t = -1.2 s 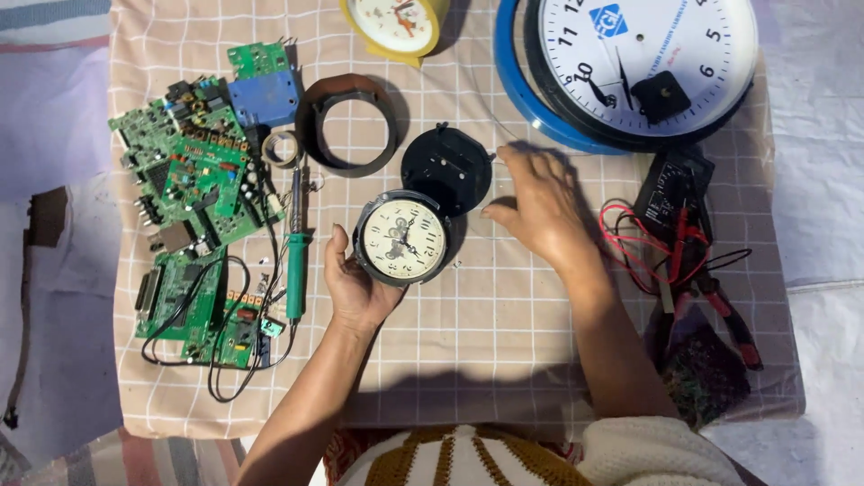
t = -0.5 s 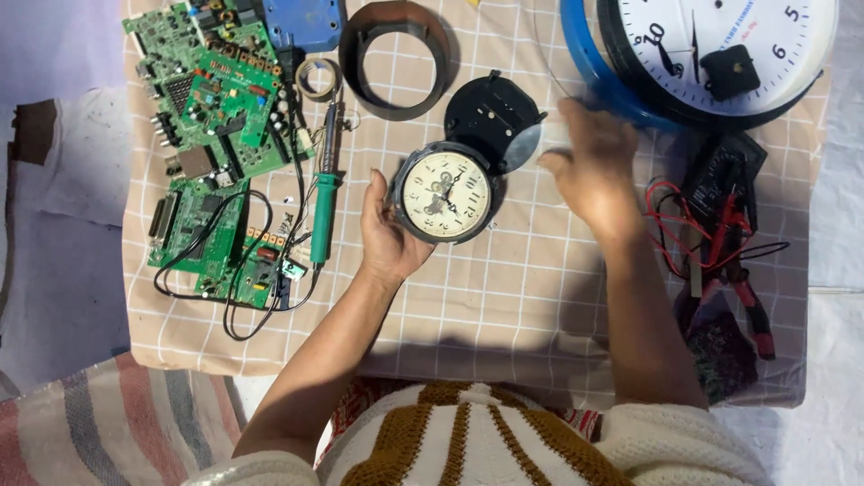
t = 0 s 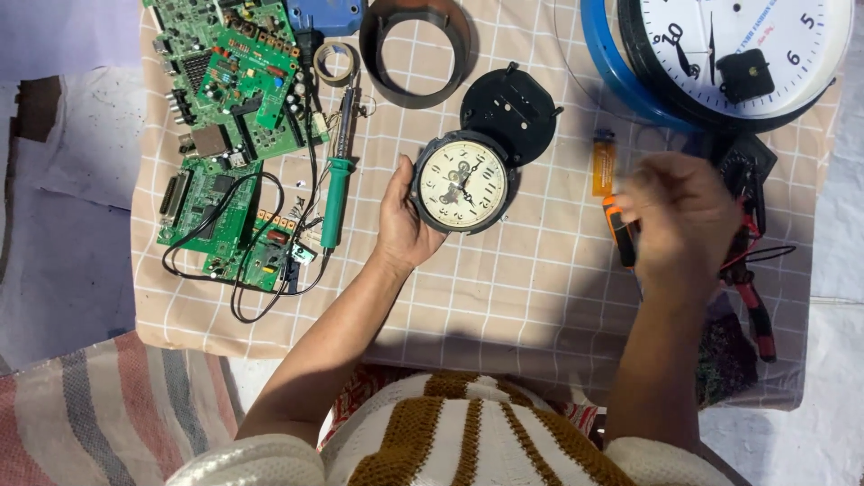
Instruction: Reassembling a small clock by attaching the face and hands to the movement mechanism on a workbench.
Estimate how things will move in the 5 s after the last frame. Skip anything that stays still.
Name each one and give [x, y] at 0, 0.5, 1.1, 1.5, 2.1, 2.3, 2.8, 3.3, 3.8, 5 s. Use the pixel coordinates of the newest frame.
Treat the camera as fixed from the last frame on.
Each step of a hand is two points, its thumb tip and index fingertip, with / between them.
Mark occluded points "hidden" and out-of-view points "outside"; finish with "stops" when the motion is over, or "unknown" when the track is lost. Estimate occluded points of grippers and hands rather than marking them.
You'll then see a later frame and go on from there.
small black clock with cream dial: [460, 184] [462, 185] [460, 185] [459, 184] [460, 184] [459, 184] [458, 186] [469, 193] [501, 226] [624, 256]
clear round clock cover: [514, 152] [466, 182] [457, 182] [457, 183] [459, 182] [459, 183] [456, 184] [463, 192] [496, 225] [626, 256]
left hand: [405, 157]/[445, 148] [409, 154]/[455, 152] [411, 152]/[458, 151] [412, 152]/[457, 151] [412, 155]/[454, 150] [413, 155]/[454, 151] [452, 183]/[453, 166] [460, 187]/[466, 167] [496, 218]/[501, 202] [414, 92]/[396, 83]
right hand: [637, 176]/[644, 161] [505, 168]/[504, 159] [490, 154]/[489, 148] [494, 147]/[496, 143] [492, 147]/[492, 143] [489, 148]/[490, 142] [481, 149]/[490, 140] [495, 209]/[501, 189] [515, 244]/[514, 238] [645, 287]/[631, 265]

